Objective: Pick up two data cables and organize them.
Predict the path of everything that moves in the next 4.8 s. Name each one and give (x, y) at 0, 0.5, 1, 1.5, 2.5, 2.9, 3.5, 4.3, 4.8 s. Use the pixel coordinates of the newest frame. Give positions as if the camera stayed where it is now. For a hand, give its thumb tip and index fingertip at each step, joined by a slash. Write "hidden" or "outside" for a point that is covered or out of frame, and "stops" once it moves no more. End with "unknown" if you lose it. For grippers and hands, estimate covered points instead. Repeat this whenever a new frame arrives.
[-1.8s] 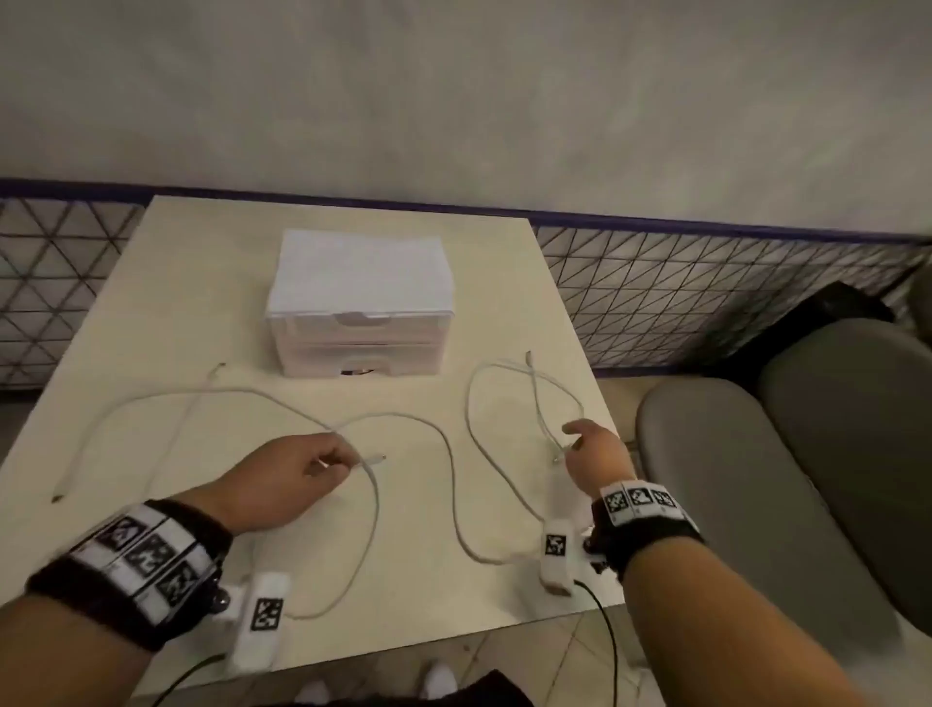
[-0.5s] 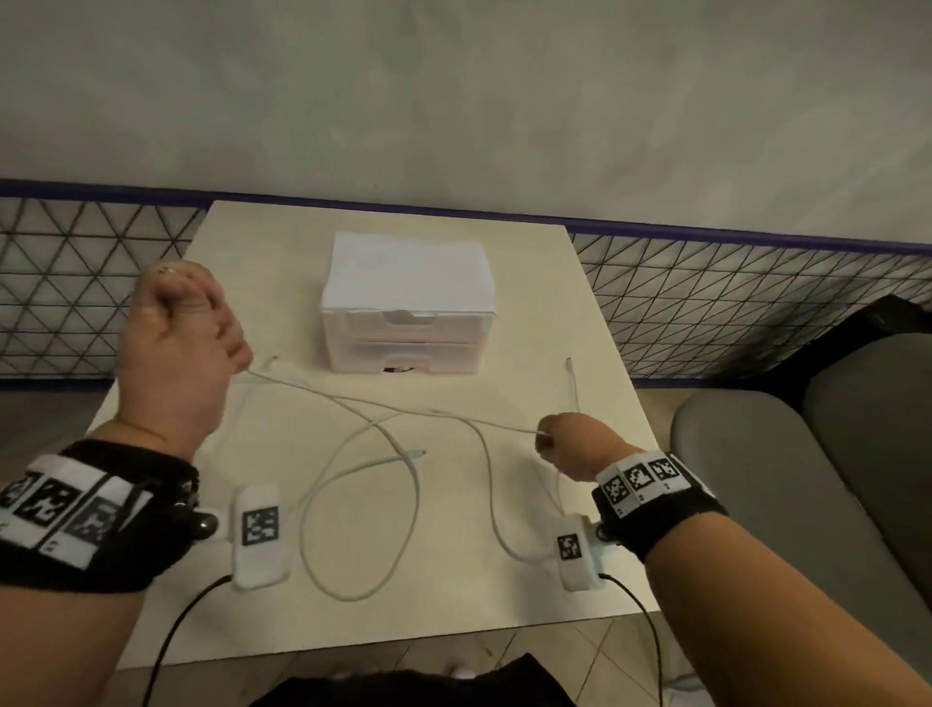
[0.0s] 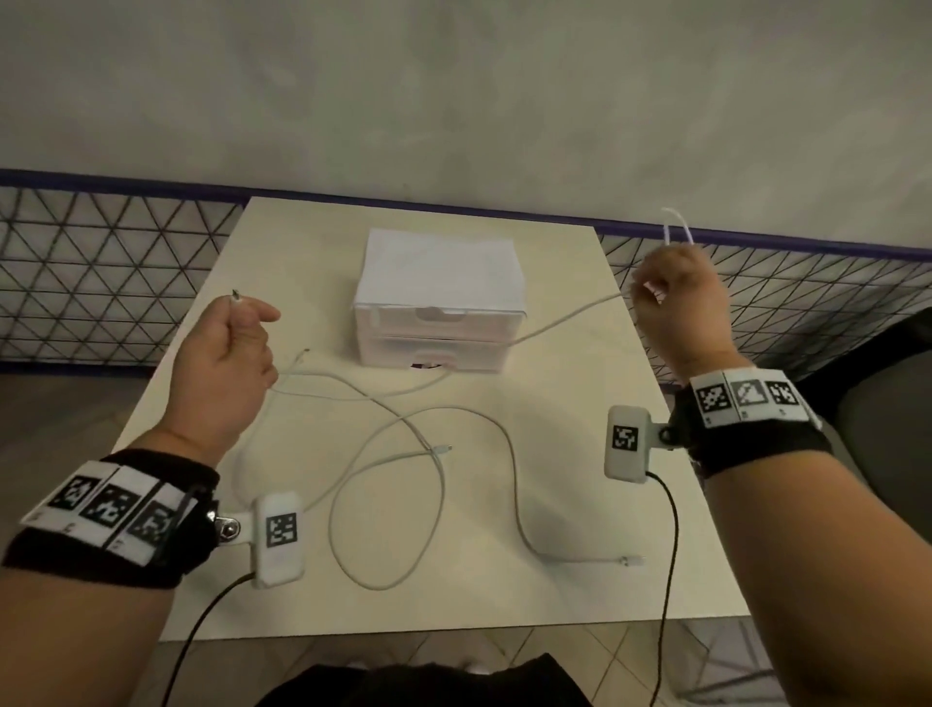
bunch of white data cables: (415, 391) (403, 453) (415, 459) (431, 452) (366, 429) (375, 438) (384, 415) (442, 347) (419, 420)
left hand: (248, 303)/(278, 320) (250, 337)/(275, 349) (283, 335)/(308, 349) (393, 382)/(408, 377) (349, 342)/(378, 333) (368, 327)/(390, 347) (208, 272)/(237, 286) (360, 315)/(377, 333) (356, 347)/(368, 370)
right hand: (636, 283)/(634, 278) (558, 495)/(555, 479) (597, 565)/(593, 544) (489, 450)/(474, 417) (344, 383)/(354, 385) (334, 390)/(337, 389) (534, 415)/(537, 436) (560, 396)/(571, 401) (585, 413)/(574, 390)

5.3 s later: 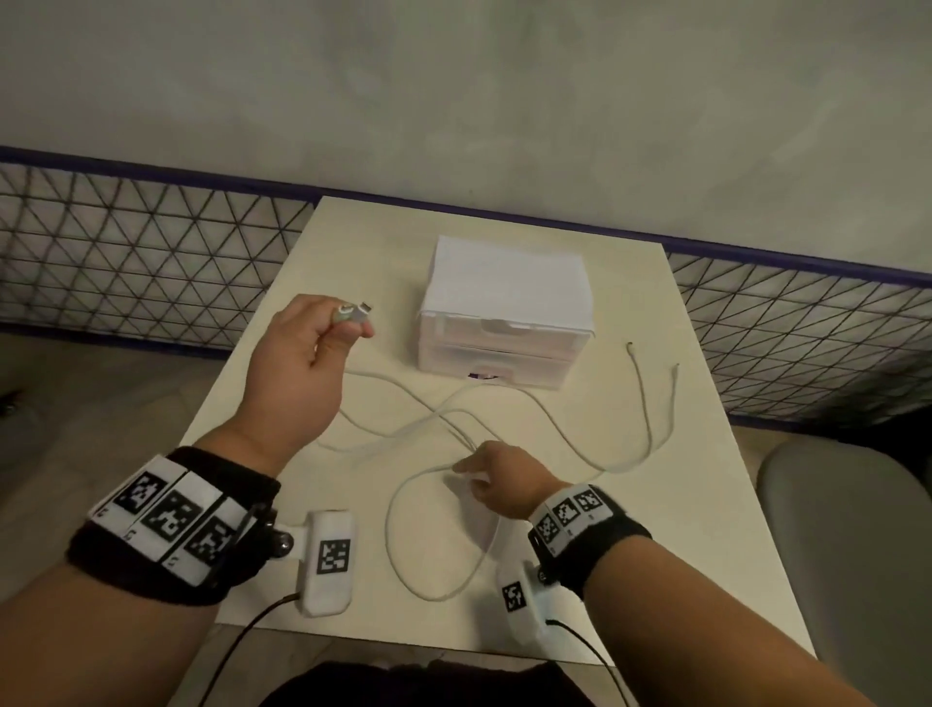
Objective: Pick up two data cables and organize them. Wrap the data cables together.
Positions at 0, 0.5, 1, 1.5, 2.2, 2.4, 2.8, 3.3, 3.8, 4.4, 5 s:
bunch of white data cables: (444, 420) (426, 426) (494, 435) (505, 428) (499, 421) (506, 423) (516, 454) (483, 395) (503, 455) (531, 342) (543, 348)
left hand: (352, 318)/(370, 327) (346, 338)/(363, 362) (446, 337)/(460, 357) (477, 316)/(500, 325) (504, 321)/(549, 322) (512, 328)/(555, 330) (511, 294)/(551, 304) (393, 249)/(417, 267) (536, 417)/(524, 448) (373, 243)/(394, 267) (405, 297)/(420, 320)
right hand: (476, 482)/(463, 474) (451, 453)/(454, 458) (570, 436)/(562, 425) (569, 366)/(565, 373) (507, 329)/(512, 342) (509, 342)/(510, 356) (508, 334)/(494, 370) (515, 408)/(507, 441) (532, 398)/(551, 425) (659, 445)/(666, 448) (699, 358)/(686, 335)

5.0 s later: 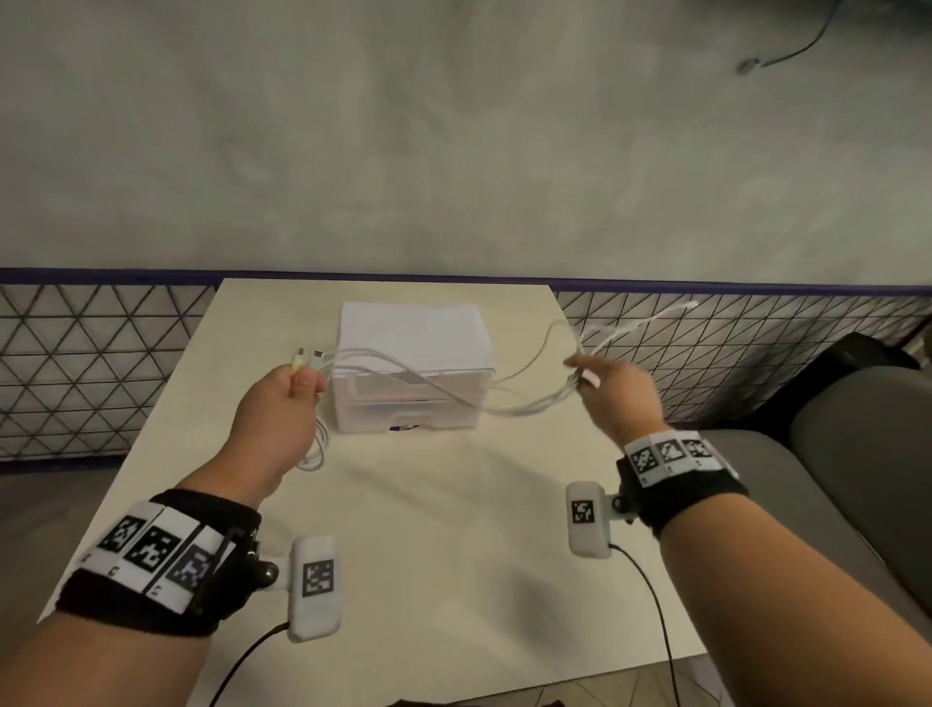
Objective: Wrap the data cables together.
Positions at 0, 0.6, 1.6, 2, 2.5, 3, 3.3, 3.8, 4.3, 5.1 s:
bunch of white data cables: (444, 389) (424, 526) (368, 495) (366, 410) (345, 408) (339, 431) (357, 467) (386, 490) (366, 413) (382, 416)
left hand: (307, 362)/(326, 382) (331, 417)/(342, 442) (380, 388)/(395, 421) (327, 323)/(354, 348) (228, 291)/(266, 304) (242, 300)/(272, 324) (339, 362)/(359, 390) (389, 425)/(417, 433) (347, 396)/(362, 422) (354, 387)/(379, 415)
right hand: (576, 376)/(563, 359) (529, 514)/(499, 491) (384, 368)/(370, 360) (352, 395)/(352, 396) (374, 426)/(361, 432) (382, 438)/(358, 441) (405, 426)/(385, 426) (398, 428)/(386, 412) (398, 404)/(401, 397) (398, 370)/(391, 380)

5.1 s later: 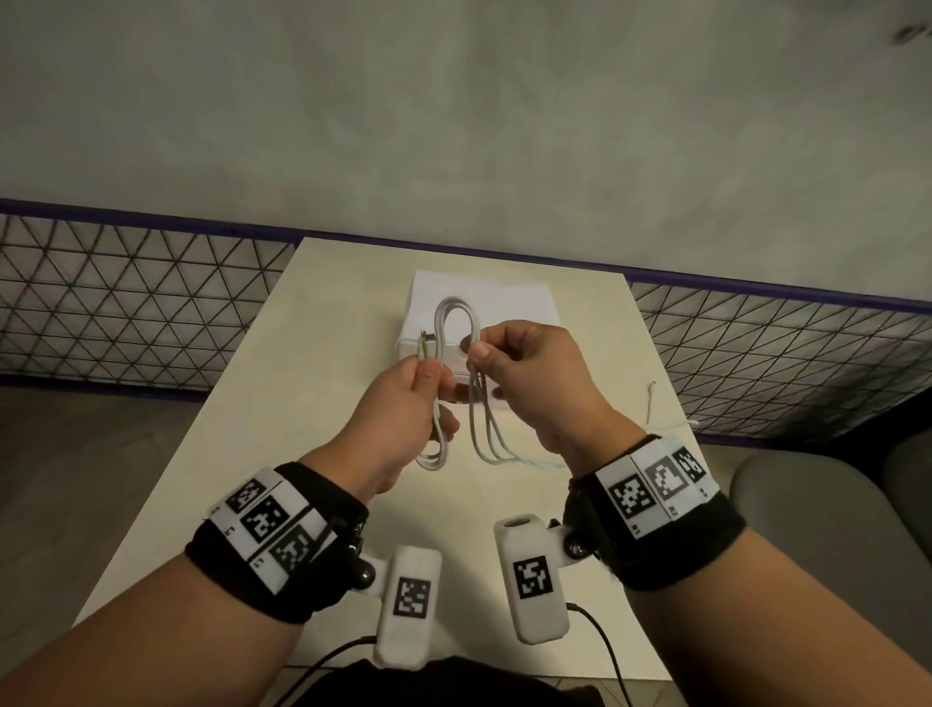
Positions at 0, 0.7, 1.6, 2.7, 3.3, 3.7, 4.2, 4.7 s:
bunch of white data cables: (454, 386) (457, 394) (409, 359) (455, 366) (477, 412) (421, 353) (463, 365) (467, 372)
left hand: (430, 353)/(451, 384) (455, 366)/(481, 387) (378, 309)/(405, 310) (453, 354)/(473, 352) (473, 356)/(494, 385) (396, 311)/(435, 331) (448, 340)/(479, 357) (454, 345)/(489, 360)
right hand: (476, 341)/(467, 351) (471, 338)/(464, 339) (471, 408)/(466, 433) (472, 381)/(440, 386) (482, 377)/(485, 365) (494, 378)/(487, 385) (494, 327)/(514, 324) (491, 317)/(504, 326)

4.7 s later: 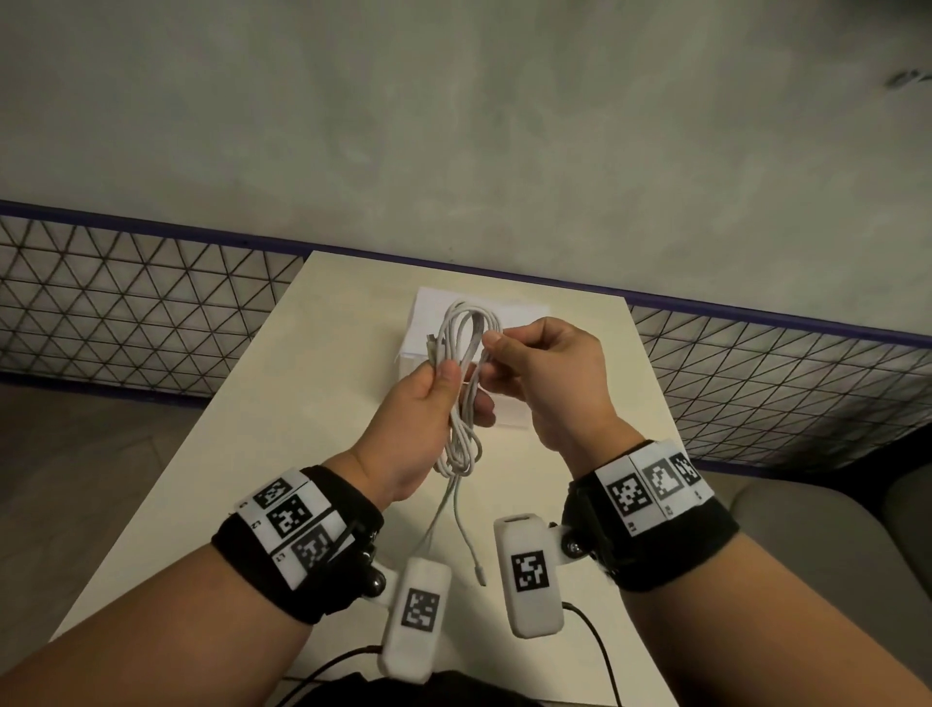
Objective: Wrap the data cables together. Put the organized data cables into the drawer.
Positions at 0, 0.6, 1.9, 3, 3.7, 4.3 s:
bunch of white data cables: (462, 386) (461, 416) (408, 355) (442, 352) (452, 354) (438, 358)
left hand: (450, 360)/(483, 376) (471, 388)/(485, 424) (378, 314)/(398, 322) (448, 356)/(463, 367) (463, 374)/(480, 337) (438, 339)/(466, 348)
right hand: (486, 335)/(498, 343) (489, 365)/(458, 332) (467, 414)/(452, 411) (452, 379)/(461, 414) (467, 381)/(479, 399) (443, 416)/(458, 391)

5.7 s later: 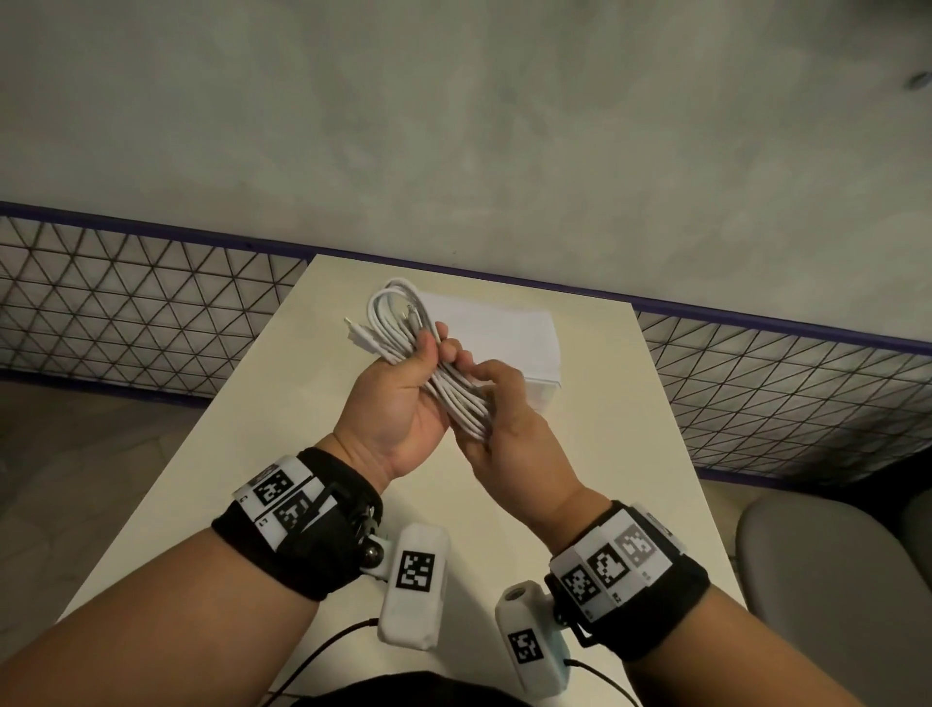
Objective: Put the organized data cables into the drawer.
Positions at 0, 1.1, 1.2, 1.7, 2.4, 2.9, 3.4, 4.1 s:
bunch of white data cables: (430, 364) (451, 401) (452, 406) (442, 397) (439, 416) (463, 452) (482, 444) (519, 433)
left hand: (429, 333)/(447, 331) (459, 373)/(478, 379) (458, 371)/(478, 383) (444, 341)/(452, 317) (399, 331)/(410, 343) (434, 385)/(440, 395) (464, 393)/(472, 400) (471, 393)/(474, 409)
right hand: (452, 420)/(466, 371) (450, 462)/(452, 455) (448, 464)/(450, 457) (444, 460)/(453, 455) (462, 456)/(457, 447) (466, 489)/(477, 476) (513, 484)/(506, 474) (554, 467)/(553, 463)

